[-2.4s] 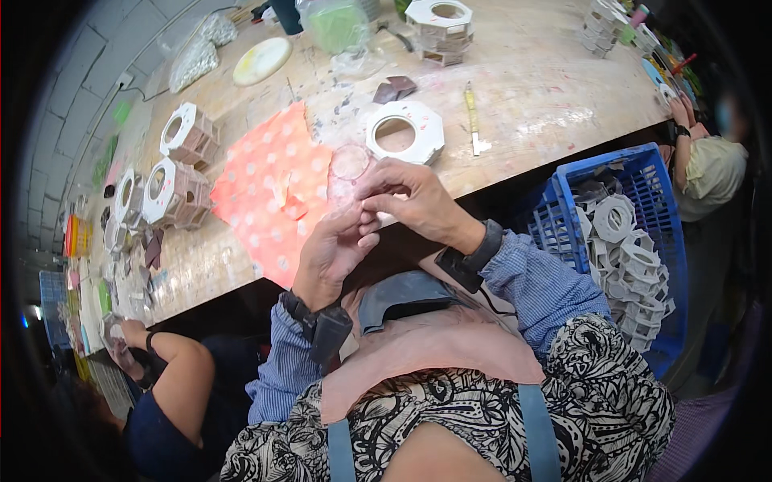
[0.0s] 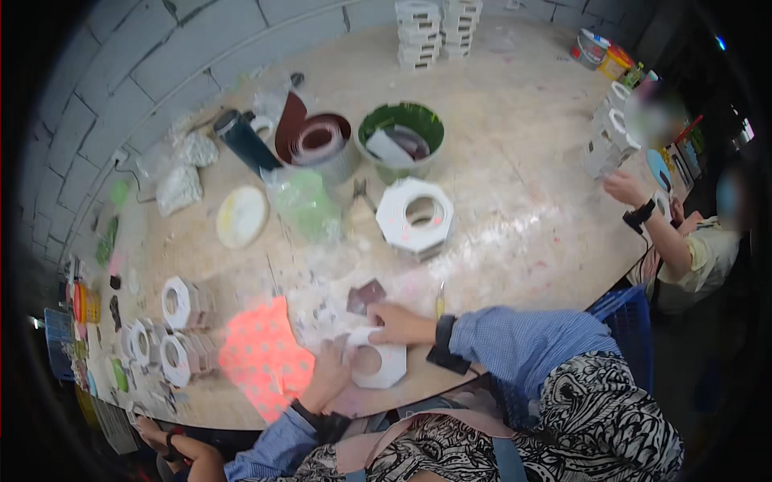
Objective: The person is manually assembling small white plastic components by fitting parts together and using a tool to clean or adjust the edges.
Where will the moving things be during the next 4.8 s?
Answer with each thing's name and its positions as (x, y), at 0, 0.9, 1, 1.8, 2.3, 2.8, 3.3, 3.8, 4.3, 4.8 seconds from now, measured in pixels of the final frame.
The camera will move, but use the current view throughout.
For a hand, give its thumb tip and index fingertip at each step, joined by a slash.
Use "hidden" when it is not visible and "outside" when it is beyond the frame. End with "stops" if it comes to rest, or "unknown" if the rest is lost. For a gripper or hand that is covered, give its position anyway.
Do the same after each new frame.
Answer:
tall stack of white octagonal plastic parts: (419, 34) (419, 34) (419, 34) (415, 32) (415, 40) (452, 70) (527, 126) (564, 206) (569, 242) (604, 260)
left hand: (350, 346)/(344, 333) (364, 298)/(370, 286) (361, 306)/(370, 287) (360, 299)/(363, 288) (362, 308)/(370, 287) (360, 287)/(364, 281) (352, 271)/(355, 275) (347, 259)/(347, 262) (498, 246)/(496, 246) (547, 232)/(549, 233)
right hand: (370, 341)/(378, 326) (431, 79)/(424, 81) (426, 73)/(419, 75) (415, 62)/(411, 62) (432, 66)/(425, 71) (479, 99)/(463, 105) (544, 162)/(523, 168) (568, 242)/(548, 242) (575, 269)/(557, 270) (597, 262)/(570, 253)

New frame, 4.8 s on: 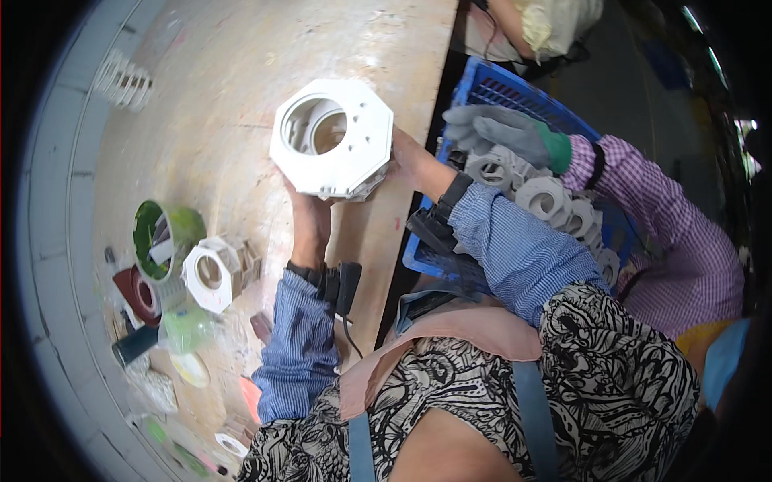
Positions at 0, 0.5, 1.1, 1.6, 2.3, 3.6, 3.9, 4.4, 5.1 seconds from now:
tall stack of white octagonal plastic parts: (333, 140) (515, 191) (585, 236) (636, 311) hidden hidden hidden hidden hidden
tall stack of white octagonal plastic parts: (124, 81) (124, 81) (124, 81) (124, 81) (124, 81) (144, 112) (133, 100) (154, 105) (226, 132)
left hand: (291, 164)/(312, 147) (421, 180)/(451, 162) (523, 209)/(522, 202) (317, 180)/(307, 177) (259, 326)/(251, 330) unknown
right hand: (380, 112)/(357, 129) (522, 170)/(499, 157) (568, 287)/(567, 267) (500, 232)/(502, 199) (202, 101)/(204, 96) (154, 113)/(156, 113) (161, 114)/(166, 113) (196, 126)/(199, 127) (275, 177)/(280, 177)

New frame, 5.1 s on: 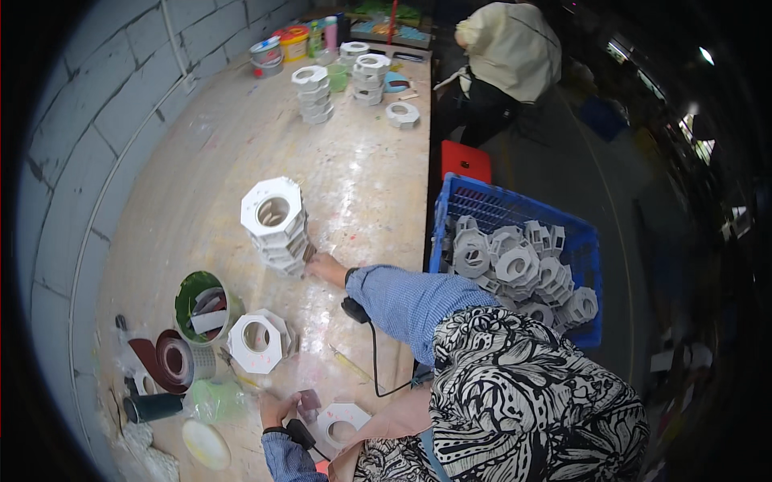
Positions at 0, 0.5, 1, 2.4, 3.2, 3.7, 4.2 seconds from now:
tall stack of white octagonal plastic parts: (277, 224) (324, 245) (327, 269) stops
left hand: (297, 396)/(272, 392) (291, 380)/(259, 372) (278, 404)/(273, 410) (365, 436)/(360, 434) (378, 438)/(371, 440) (391, 417)/(385, 418) (383, 436)/(376, 430)
right hand: (305, 270)/(307, 271) (341, 295)/(339, 294) (360, 295)/(353, 295) (379, 388)/(387, 389) (403, 381)/(406, 384) (400, 399)/(402, 397) (395, 387)/(402, 391)

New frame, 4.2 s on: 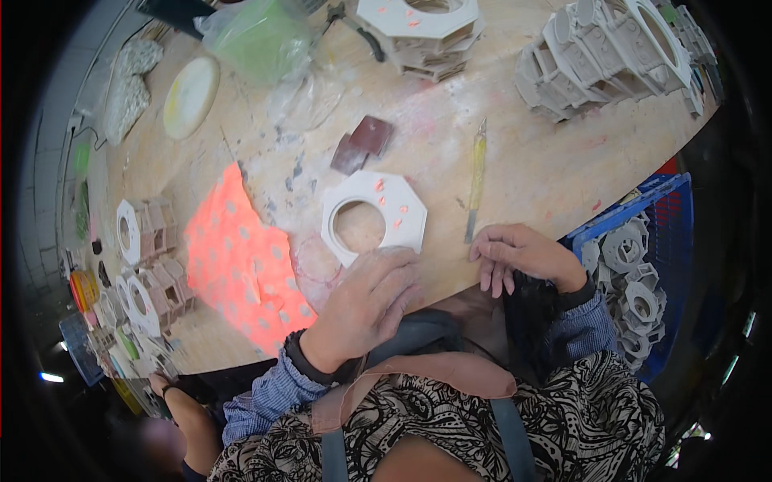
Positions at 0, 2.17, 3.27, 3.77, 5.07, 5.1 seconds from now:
left hand: (408, 289)/(416, 273) (294, 305)/(292, 302) (345, 395)/(342, 387) (367, 388)/(366, 374) (363, 237)/(343, 211) (367, 240)/(345, 213)
right hand: (485, 249)/(479, 262) (458, 195)/(464, 198) (320, 156)/(328, 116) (352, 118)/(350, 110) (408, 154)/(409, 143) (428, 153)/(425, 138)

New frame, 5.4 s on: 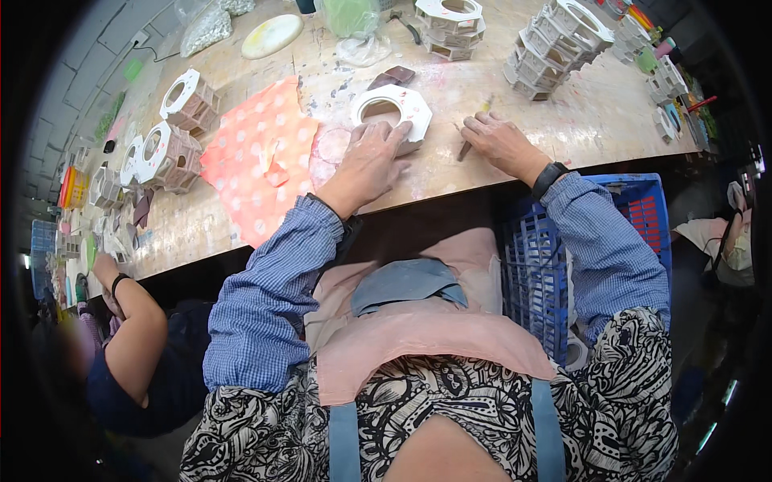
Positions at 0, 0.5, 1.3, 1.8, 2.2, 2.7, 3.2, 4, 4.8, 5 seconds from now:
white octagonal plastic part with pink marks: (391, 117) (374, 158) stops
yellow-handled scraping knife: (475, 130) (439, 83) (396, 93) (413, 107) (423, 108) (422, 111) (417, 112) (393, 112) (420, 118) (434, 106)
left hand: (408, 166)/(407, 129) (385, 178)/(371, 137) (394, 168)/(356, 122) (387, 165)/(379, 134) (387, 163)/(377, 133) (384, 161)/(376, 129) (382, 160)/(379, 133) stops
right hand: (479, 143)/(471, 135) (453, 43)/(461, 80) (404, 62)/(409, 96) (424, 77)/(422, 109) (446, 76)/(434, 109) (448, 81)/(432, 110) (436, 82)/(424, 113) (388, 91)/(386, 119) (439, 86)/(421, 115) (458, 75)/(437, 106)

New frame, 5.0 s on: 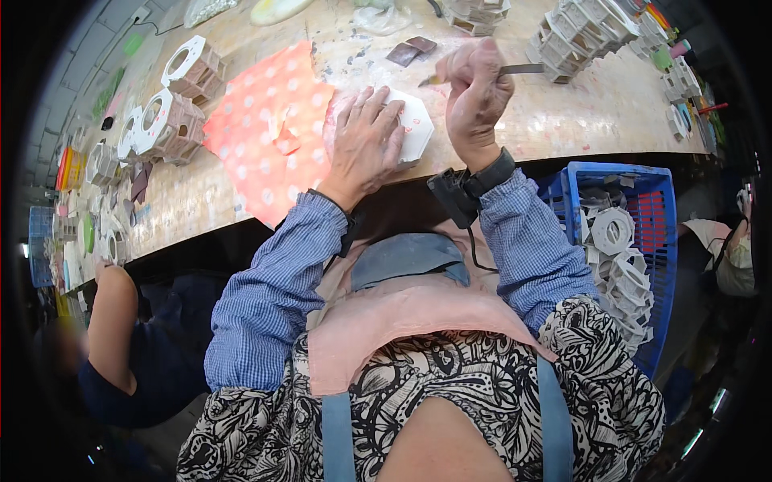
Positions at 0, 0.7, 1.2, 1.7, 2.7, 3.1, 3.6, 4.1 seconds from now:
yellow-handled scraping knife: (480, 74) (457, 84) (457, 83) (448, 85) (462, 83) (451, 80) (449, 76) (471, 56)
right hand: (500, 47)/(474, 76) (471, 58)/(451, 86) (470, 57)/(448, 86) (447, 59)/(436, 88) (477, 54)/(456, 84) (457, 52)/(442, 85) (444, 49)/(438, 82) (458, 56)/(472, 54)

